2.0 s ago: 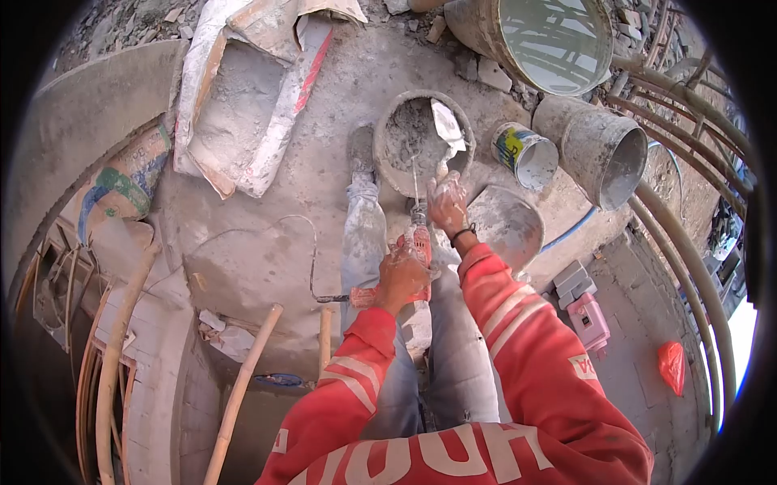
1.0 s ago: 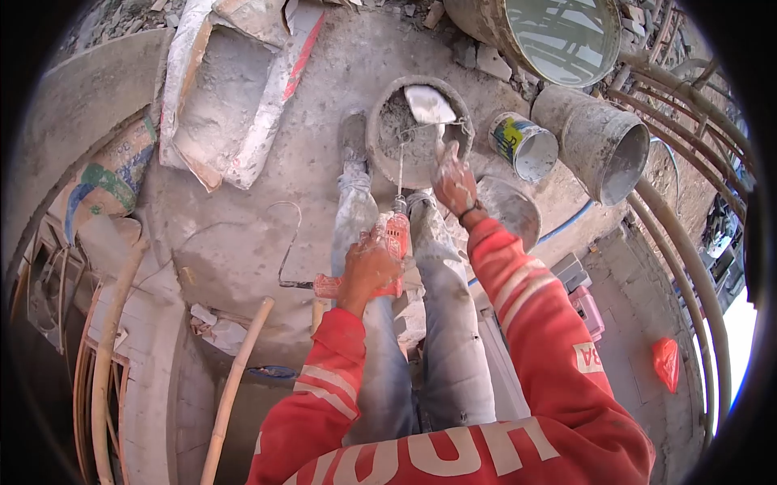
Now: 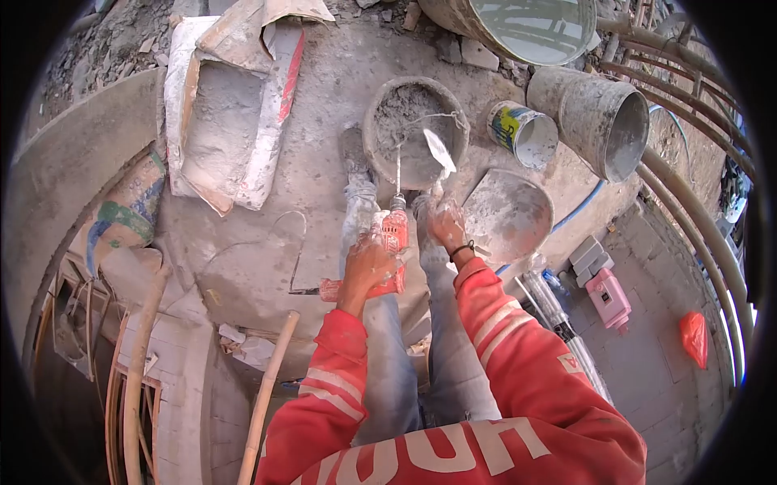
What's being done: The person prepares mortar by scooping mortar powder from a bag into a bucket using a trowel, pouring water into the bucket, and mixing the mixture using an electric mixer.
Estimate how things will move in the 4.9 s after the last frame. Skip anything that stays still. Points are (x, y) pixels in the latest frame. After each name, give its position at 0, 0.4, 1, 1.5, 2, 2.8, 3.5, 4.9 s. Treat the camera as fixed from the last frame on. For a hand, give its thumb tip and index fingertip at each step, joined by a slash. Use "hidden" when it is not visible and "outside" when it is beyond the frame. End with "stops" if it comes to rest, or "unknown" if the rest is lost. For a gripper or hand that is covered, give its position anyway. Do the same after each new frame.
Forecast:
red electric drill mixer: (393, 236) (395, 233) (413, 236) (412, 248) (411, 248) (399, 245) (395, 270) (477, 206)
metal trowel with wooden handle: (442, 159) (438, 176) (477, 203) (424, 122) (385, 131) (509, 195) (257, 109) (257, 109)
left hand: (409, 256)/(377, 235) (404, 258)/(379, 249) (422, 246)/(397, 243) (419, 264)/(400, 262) (419, 262)/(401, 254) (406, 266)/(389, 254) (401, 246)/(404, 248) (461, 181)/(482, 185)
right hand: (425, 207)/(438, 204) (448, 227)/(461, 210) (504, 257)/(509, 240) (420, 154)/(427, 152) (402, 182)/(402, 168) (527, 250)/(527, 226) (393, 222)/(403, 194) (489, 250)/(499, 234)

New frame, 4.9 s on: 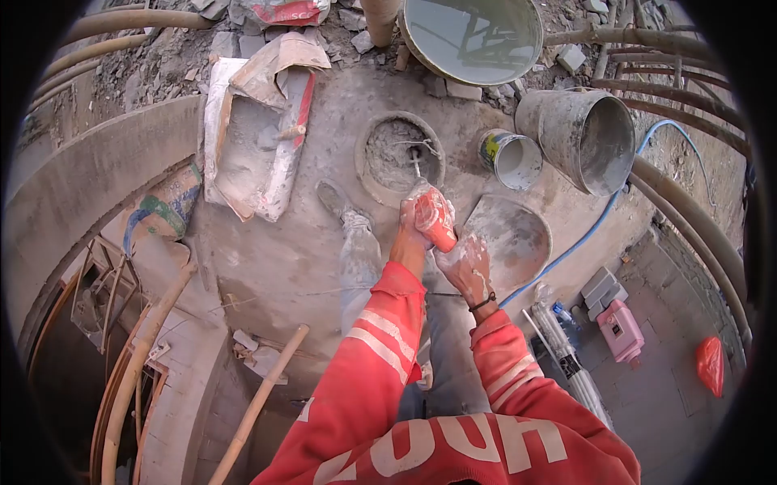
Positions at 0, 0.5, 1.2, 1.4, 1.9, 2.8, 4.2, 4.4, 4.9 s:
red electric drill mixer: (430, 211) (384, 227) (418, 186) (437, 178) (443, 211) (428, 197) (393, 193) (390, 196) (415, 187)
left hand: (418, 191)/(435, 193) (378, 204)/(393, 209) (401, 166)/(420, 165) (422, 155)/(438, 161) (437, 183)/(448, 194) (422, 167)/(430, 181) (380, 173)/(395, 176) (379, 177)/(393, 183) (395, 166)/(415, 166)
right hand: (439, 249)/(451, 235) (393, 257)/(404, 242) (431, 216)/(443, 203) (450, 213)/(460, 201) (446, 243)/(461, 225) (423, 229)/(441, 221) (401, 225)/(415, 215) (394, 225)/(409, 215) (422, 217)/(437, 211)

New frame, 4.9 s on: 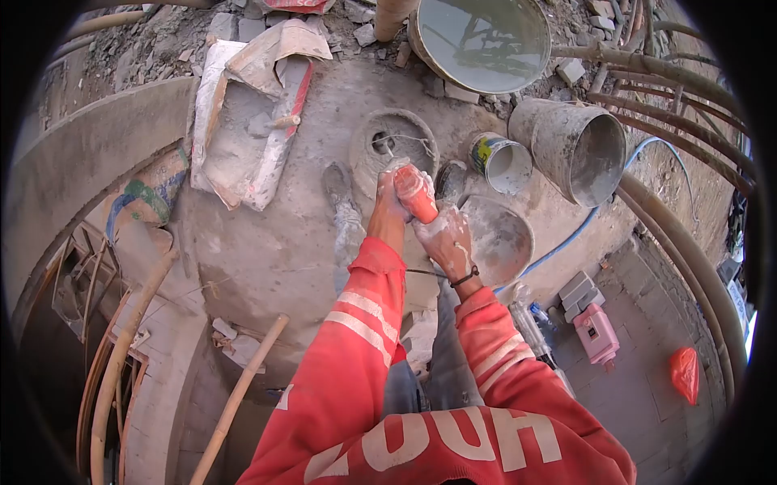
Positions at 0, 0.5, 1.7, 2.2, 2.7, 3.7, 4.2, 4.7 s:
red electric drill mixer: (413, 189) (419, 193) (418, 208) (419, 199) (434, 201) (421, 206) (417, 196) (427, 191)
right hand: (419, 220)/(433, 215) (428, 226)/(441, 224) (424, 238)/(436, 233) (424, 229)/(437, 224) (434, 235)/(447, 235) (425, 239)/(439, 238) (424, 228)/(436, 225) (432, 226)/(445, 219)

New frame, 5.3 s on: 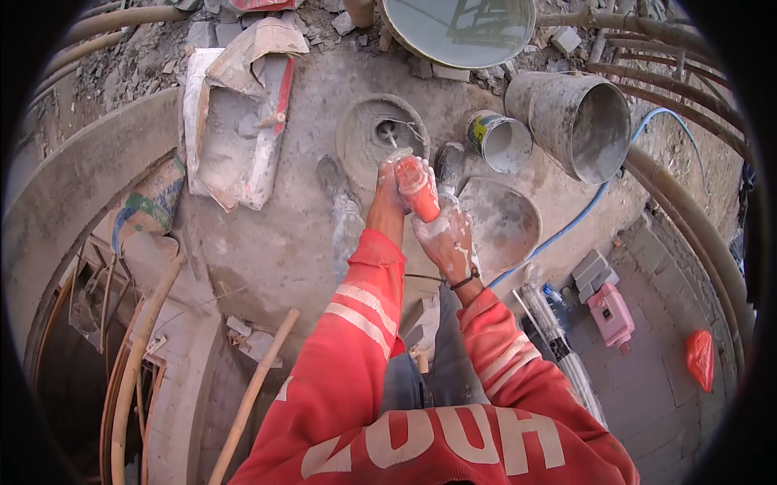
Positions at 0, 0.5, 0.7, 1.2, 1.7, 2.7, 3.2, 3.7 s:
red electric drill mixer: (414, 182) (395, 183) (391, 182) (399, 174) (416, 206) (382, 198) (398, 188) (408, 197)
right hand: (420, 219)/(433, 209) (403, 218)/(417, 213) (397, 216)/(412, 209) (405, 210)/(421, 200) (418, 245)/(432, 238) (392, 236)/(408, 235) (405, 223)/(417, 215) (411, 234)/(425, 235)

